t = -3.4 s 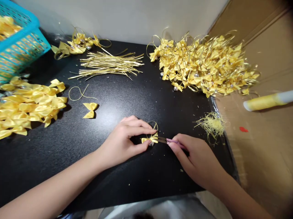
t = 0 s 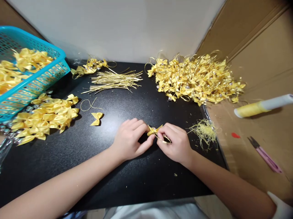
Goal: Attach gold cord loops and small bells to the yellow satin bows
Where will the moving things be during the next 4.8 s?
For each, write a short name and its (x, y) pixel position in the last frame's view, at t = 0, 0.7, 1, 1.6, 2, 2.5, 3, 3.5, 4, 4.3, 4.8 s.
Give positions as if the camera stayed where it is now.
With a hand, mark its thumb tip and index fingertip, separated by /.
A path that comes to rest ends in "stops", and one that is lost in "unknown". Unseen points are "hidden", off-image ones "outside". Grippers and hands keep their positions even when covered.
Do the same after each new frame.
yellow satin bow with gold loop and bell: (154, 131) (153, 130) (153, 130) (154, 131) (154, 128) (154, 128) (153, 129) (153, 129) (153, 134) (155, 141) (155, 132)
left hand: (153, 135)/(147, 135) (150, 130)/(145, 136) (151, 131)/(146, 137) (150, 132)/(148, 138) (148, 130)/(148, 133) (152, 133)/(153, 132) (153, 132)/(151, 135) (152, 131)/(149, 133) (145, 131)/(150, 126) (157, 142)/(154, 136) (155, 134)/(151, 126)
right hand: (160, 135)/(162, 142) (159, 134)/(157, 139) (158, 134)/(158, 140) (161, 133)/(162, 141) (160, 134)/(158, 139) (159, 135)/(157, 142) (157, 136)/(156, 143) (159, 135)/(157, 139) (161, 135)/(158, 140) (159, 136)/(158, 142) (163, 139)/(159, 129)

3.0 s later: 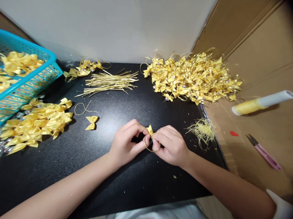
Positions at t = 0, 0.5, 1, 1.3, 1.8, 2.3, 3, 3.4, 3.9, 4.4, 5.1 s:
yellow satin bow with gold loop and bell: (150, 131) (150, 131) (150, 136) (152, 143) (151, 134) (148, 130) (149, 133) (149, 135) (150, 134) (148, 136) (149, 141)
left hand: (150, 135)/(148, 137) (148, 133)/(146, 136) (142, 134)/(147, 128) (154, 144)/(151, 139) (152, 136)/(148, 128) (153, 138)/(150, 128) (153, 139)/(153, 128) (154, 142)/(153, 129) (155, 143)/(154, 131) (152, 139)/(148, 134) (152, 136)/(144, 148)
right hand: (154, 138)/(154, 145) (156, 137)/(154, 142) (158, 137)/(156, 142) (156, 139)/(155, 144) (160, 141)/(155, 131) (155, 136)/(152, 138) (156, 136)/(153, 137) (155, 137)/(154, 138) (152, 139)/(157, 144) (155, 138)/(159, 144) (153, 145)/(159, 149)

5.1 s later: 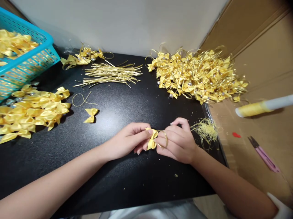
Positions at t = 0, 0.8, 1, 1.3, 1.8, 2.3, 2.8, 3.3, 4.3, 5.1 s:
yellow satin bow with gold loop and bell: (152, 137) (152, 137) (151, 135) (153, 130) (156, 133) (155, 133) (154, 132) (156, 135) (156, 133) (158, 132)
left hand: (156, 132)/(147, 145) (154, 130)/(146, 146) (152, 128)/(147, 144) (151, 128)/(149, 141) (152, 137)/(158, 139) (148, 132)/(150, 139) (148, 129)/(147, 139) (153, 136)/(154, 139) (153, 138)/(152, 139) (156, 134)/(148, 132)
right hand: (156, 142)/(161, 146) (156, 141)/(161, 147) (157, 136)/(158, 140) (160, 137)/(162, 139) (161, 132)/(162, 136) (157, 134)/(160, 138) (157, 133)/(160, 138) (159, 131)/(161, 136) (161, 131)/(161, 136) (162, 126)/(163, 131)

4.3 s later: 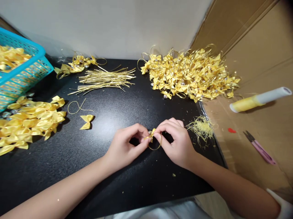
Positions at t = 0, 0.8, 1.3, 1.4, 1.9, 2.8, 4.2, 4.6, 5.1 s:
yellow satin bow with gold loop and bell: (152, 134) (153, 134) (187, 87) hidden hidden hidden hidden hidden hidden
plain yellow satin bow: (87, 122) (87, 122) (87, 122) (87, 122) (87, 122) (87, 122) (122, 129) (112, 122) (112, 121)
left hand: (149, 139)/(147, 141) (151, 136)/(144, 134) (150, 133)/(144, 126) (149, 133)/(144, 126) (147, 133)/(145, 133) (146, 132)/(147, 135) (120, 133)/(121, 133) (110, 127)/(108, 128) (114, 130)/(113, 128)
right hand: (156, 133)/(156, 138) (156, 127)/(158, 132) (192, 81)/(188, 79) (198, 73)/(197, 66) (177, 102)/(175, 95) (174, 47)/(175, 46) (145, 205)/(136, 199) (227, 154)/(225, 155) (251, 117)/(262, 106)

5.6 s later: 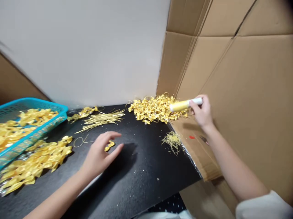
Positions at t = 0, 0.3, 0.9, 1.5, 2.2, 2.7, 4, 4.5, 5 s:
white spool of yellow thread: (186, 105) (148, 123) (143, 130) (144, 132) (146, 134) (146, 134) (153, 124) (152, 128) (154, 125)
left hand: (122, 144)/(121, 138) (138, 133)/(139, 116) (130, 135)/(134, 131) (137, 135)/(138, 133) (125, 127)/(124, 127) (126, 126)/(118, 133) (136, 133)/(138, 120) (99, 105)/(89, 118) (40, 105)/(36, 110)
right hand: (188, 103)/(192, 102) (154, 124)/(158, 119) (151, 129)/(154, 133) (151, 130)/(155, 134) (154, 128)/(158, 132) (152, 130)/(156, 132) (159, 123)/(163, 127) (157, 125)/(162, 128) (160, 123)/(164, 127)

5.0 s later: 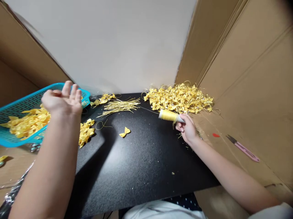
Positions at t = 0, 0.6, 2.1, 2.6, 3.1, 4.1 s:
left hand: (65, 86)/(62, 91) (145, 111)/(136, 117) unknown
right hand: (179, 115)/(183, 120) (176, 117)/(179, 122) (179, 113)/(182, 118) (178, 114)/(179, 120) (176, 117)/(180, 118) (166, 113)/(174, 111)

